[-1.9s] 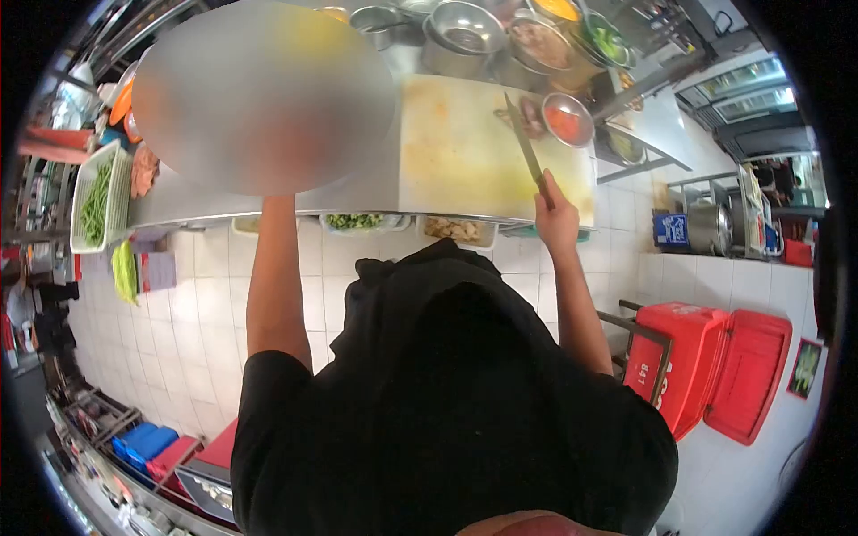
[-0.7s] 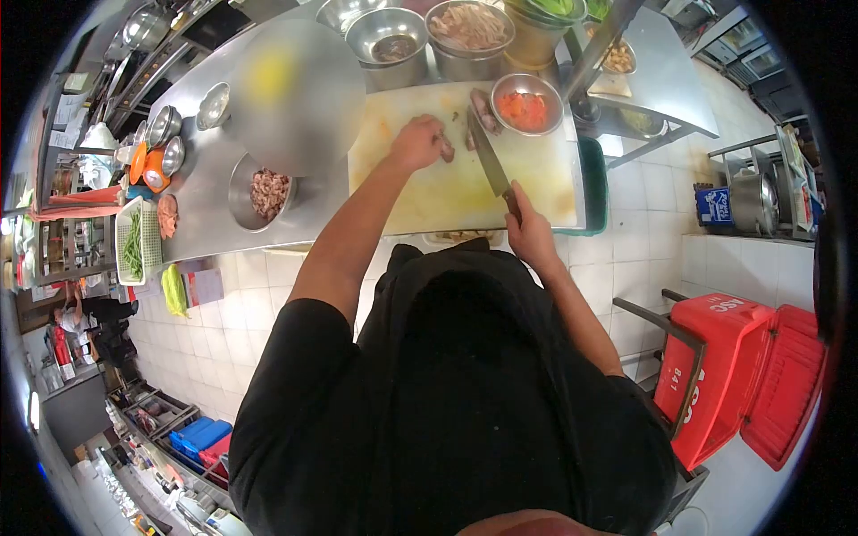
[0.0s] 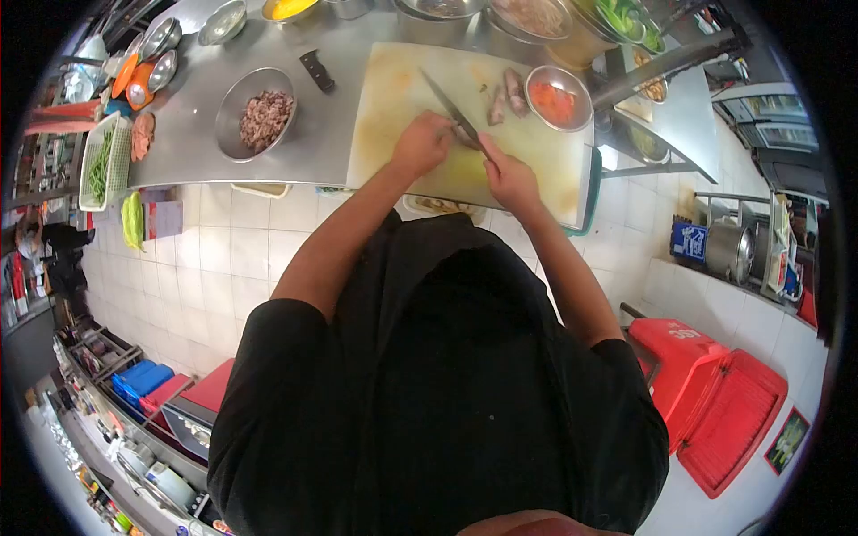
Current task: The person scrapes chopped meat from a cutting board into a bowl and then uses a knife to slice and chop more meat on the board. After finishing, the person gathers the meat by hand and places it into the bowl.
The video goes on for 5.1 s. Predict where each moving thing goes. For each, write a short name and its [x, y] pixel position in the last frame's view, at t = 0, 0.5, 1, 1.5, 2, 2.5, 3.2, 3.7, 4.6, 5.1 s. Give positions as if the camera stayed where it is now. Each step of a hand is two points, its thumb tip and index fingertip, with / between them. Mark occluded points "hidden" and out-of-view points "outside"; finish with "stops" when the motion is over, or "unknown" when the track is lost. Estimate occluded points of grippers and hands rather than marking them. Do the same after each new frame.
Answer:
large chef's knife: [456, 115] [472, 101] [462, 113] [471, 106] [512, 87] [487, 114] [500, 142] [498, 120] [466, 122] [456, 111]
piece of pinkish meat: [463, 135] [469, 135] [468, 141] [469, 138] [471, 136] [471, 136] [464, 135] [463, 141] [457, 152] [453, 156]
left hand: [448, 135]/[450, 126] [444, 141]/[449, 126] [450, 144]/[455, 134] [456, 152]/[465, 141] [456, 157]/[463, 139] [455, 153]/[460, 137] [475, 155]/[469, 141] [455, 170]/[463, 160] [441, 171]/[458, 156] [438, 173]/[453, 159]
right hand: [489, 159]/[485, 129] [493, 150]/[496, 117] [487, 161]/[486, 130] [488, 149]/[495, 119] [520, 165]/[533, 131] [507, 171]/[506, 141] [513, 195]/[521, 163] [514, 179]/[522, 147] [490, 170]/[487, 142] [482, 172]/[481, 140]

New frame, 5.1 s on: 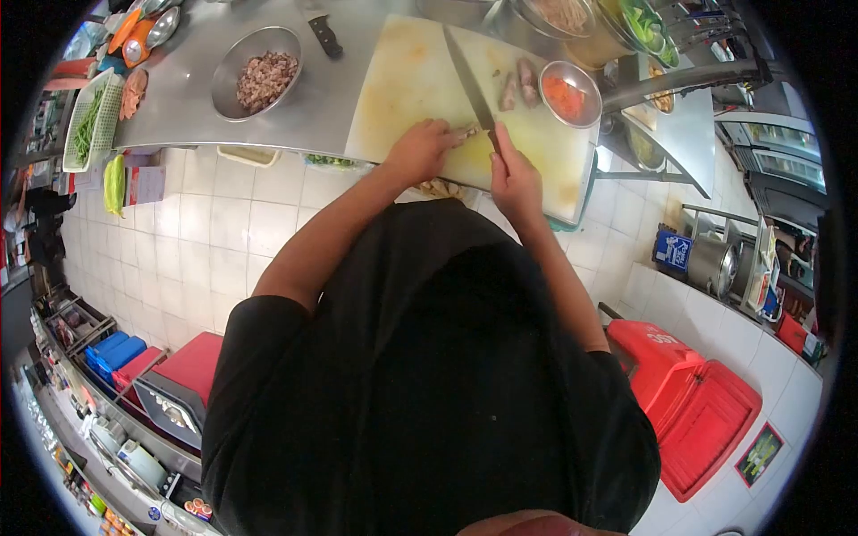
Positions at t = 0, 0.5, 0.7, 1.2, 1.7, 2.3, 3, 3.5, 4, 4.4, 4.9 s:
large chef's knife: [473, 90] [461, 110] [466, 93] [454, 107] [450, 109] [457, 96] [444, 111] [442, 103] [446, 100] [438, 109] [451, 109]
piece of pinkish meat: [461, 135] [458, 136] [457, 136] [454, 138] [451, 139] [448, 139] stops
left hand: [443, 151]/[460, 139] [446, 150]/[463, 139] [444, 147]/[462, 136] [443, 152]/[462, 140] [436, 153]/[452, 141] [436, 153]/[445, 142] [436, 146]/[438, 141] [431, 150]/[432, 145] [427, 150]/[426, 145] stops
right hand: [492, 154]/[496, 122] [488, 162]/[489, 131] [489, 160]/[491, 126] [481, 164]/[481, 134] [479, 162]/[480, 129] [481, 169]/[484, 133] [472, 169]/[474, 133] [471, 173]/[472, 135] [472, 174]/[475, 135] [465, 174]/[466, 137] [475, 172]/[482, 136]

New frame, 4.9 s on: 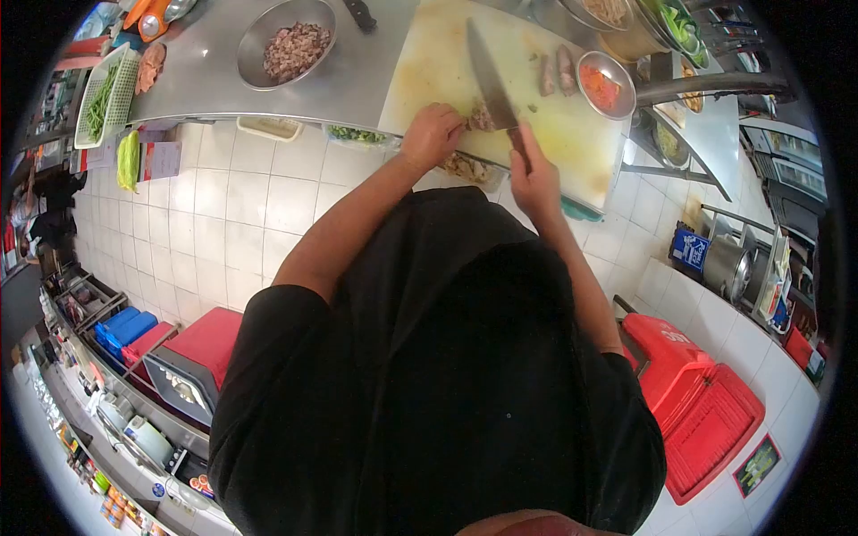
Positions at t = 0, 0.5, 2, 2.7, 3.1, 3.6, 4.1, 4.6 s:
large chef's knife: [493, 88] [515, 90] [493, 97] [496, 89] [520, 78] [541, 86] [524, 76] [526, 69]
piece of pinkish meat: [480, 119] [496, 116] [492, 114] [500, 115] stops
left hand: [461, 128]/[459, 124] [484, 129]/[485, 118] [476, 121]/[476, 118] [461, 118]/[465, 110] [462, 116]/[464, 108] [461, 112]/[462, 104] stops
right hand: [514, 153]/[524, 118] [527, 157]/[541, 121] [500, 160]/[510, 128] [496, 153]/[509, 119] [528, 146]/[541, 112] [551, 142]/[558, 112] [540, 130]/[543, 101] [539, 130]/[546, 97]

